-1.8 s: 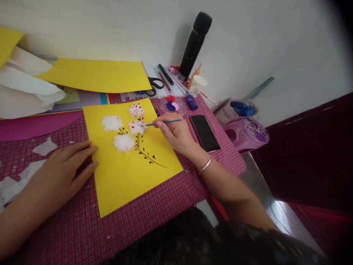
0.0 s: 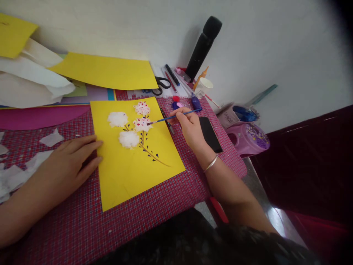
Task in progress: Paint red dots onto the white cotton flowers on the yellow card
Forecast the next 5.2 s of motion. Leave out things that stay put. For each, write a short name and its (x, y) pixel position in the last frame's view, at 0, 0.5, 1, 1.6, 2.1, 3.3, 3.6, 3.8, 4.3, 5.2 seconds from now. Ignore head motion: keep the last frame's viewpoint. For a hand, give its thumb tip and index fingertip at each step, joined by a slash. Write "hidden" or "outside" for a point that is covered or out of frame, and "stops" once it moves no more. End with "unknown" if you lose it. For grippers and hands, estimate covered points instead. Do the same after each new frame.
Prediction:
thin blue paintbrush: (173, 117) (175, 115) (177, 115) (168, 120) (164, 121) (177, 113) (168, 119) (174, 114) (176, 114) (196, 103)
right hand: (173, 111)/(169, 117) (178, 109)/(175, 115) (178, 108)/(175, 115) (168, 114)/(165, 120) (164, 116)/(161, 121) (179, 103)/(174, 112) (168, 110)/(166, 118) (177, 106)/(173, 113) (178, 105)/(174, 113) (197, 95)/(189, 101)

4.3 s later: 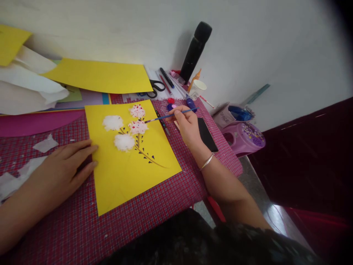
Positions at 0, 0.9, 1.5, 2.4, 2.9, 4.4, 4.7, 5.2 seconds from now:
thin blue paintbrush: (170, 116) (189, 104) (185, 101) (169, 119) (168, 119) (151, 119) (132, 118) (137, 118)
right hand: (171, 107)/(169, 115) (190, 97)/(182, 103) (182, 98)/(178, 101) (168, 110)/(165, 118) (165, 112)/(163, 118) (153, 117)/(148, 120) (130, 115)/(128, 118) (136, 113)/(135, 117)

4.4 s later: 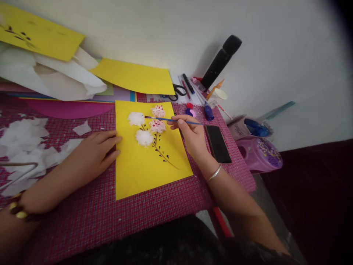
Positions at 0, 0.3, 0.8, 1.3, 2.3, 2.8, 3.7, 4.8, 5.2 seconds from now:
thin blue paintbrush: (174, 120) (157, 116) (160, 117) (155, 116) (165, 119) (170, 118) (161, 123) (158, 119) (157, 118)
right hand: (176, 118)/(171, 120) (156, 114)/(153, 116) (161, 113)/(158, 116) (156, 113)/(152, 116) (167, 117)/(164, 120) (172, 116)/(168, 117) (160, 124)/(156, 126) (160, 118)/(157, 119) (159, 117)/(155, 119)

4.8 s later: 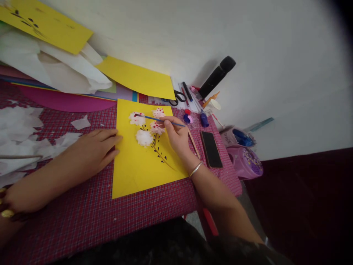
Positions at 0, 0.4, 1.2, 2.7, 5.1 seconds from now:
thin blue paintbrush: (161, 121) (159, 120) (164, 119) (163, 119) (204, 118)
right hand: (163, 120)/(159, 120) (161, 119)/(157, 120) (165, 117)/(160, 119) (164, 116)/(160, 118) (204, 115)/(198, 116)

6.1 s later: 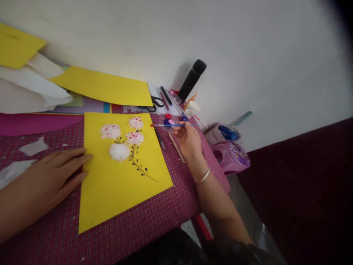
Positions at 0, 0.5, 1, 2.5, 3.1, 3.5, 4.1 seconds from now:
thin blue paintbrush: (172, 126) (151, 141) (149, 141) (154, 142) (151, 143) (144, 145) (152, 140)
right hand: (185, 119)/(178, 124) (161, 134)/(155, 142) (155, 136)/(150, 141) (160, 136)/(156, 142) (155, 141)/(148, 144) (151, 142)/(145, 144) (157, 137)/(151, 140)

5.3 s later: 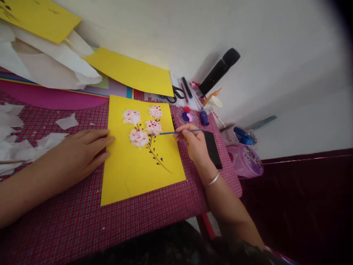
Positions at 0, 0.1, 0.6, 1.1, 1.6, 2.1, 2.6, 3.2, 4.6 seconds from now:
thin blue paintbrush: (175, 132) (178, 132) (173, 131) (173, 133) (157, 143) (157, 147) (167, 134) (173, 133) (170, 131)
right hand: (180, 129)/(177, 133) (182, 128)/(179, 130) (180, 128)/(176, 130) (180, 128)/(176, 132) (156, 145)/(148, 145) (160, 146)/(151, 151) (177, 127)/(171, 133) (181, 124)/(177, 131) (180, 125)/(176, 130)

